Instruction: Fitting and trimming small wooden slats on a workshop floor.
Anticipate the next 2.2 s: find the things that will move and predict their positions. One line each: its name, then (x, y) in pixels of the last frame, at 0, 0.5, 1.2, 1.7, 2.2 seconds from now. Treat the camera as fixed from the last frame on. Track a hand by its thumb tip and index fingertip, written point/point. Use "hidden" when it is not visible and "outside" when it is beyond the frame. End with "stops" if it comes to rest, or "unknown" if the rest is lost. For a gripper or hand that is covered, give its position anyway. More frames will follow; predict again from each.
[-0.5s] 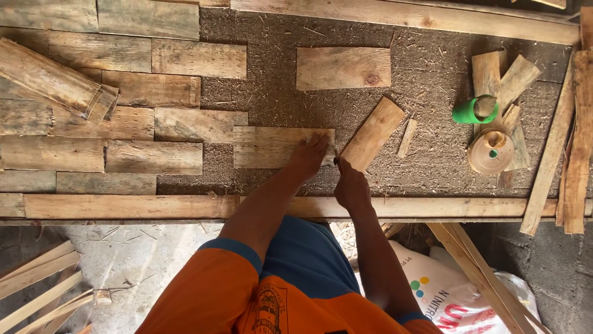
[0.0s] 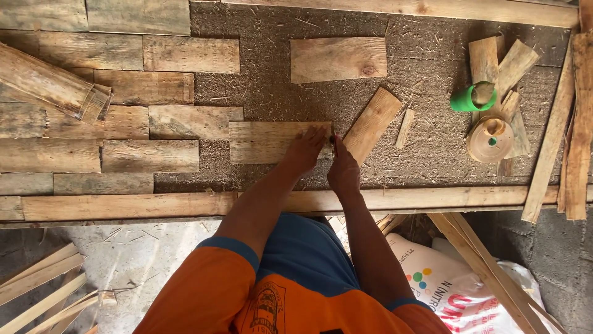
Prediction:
wide rectangular wooden slat: (280, 142) (284, 144) (288, 137) (308, 121) (308, 138)
red utility knife: (335, 142) (398, 158) (401, 169) stops
left hand: (308, 154)/(327, 135) (301, 145)/(309, 122) (302, 127)/(307, 119) (287, 109)/(289, 105) (288, 128)/(293, 125)
right hand: (338, 159)/(339, 137) (388, 180)/(403, 149) (354, 153)/(399, 137) stops

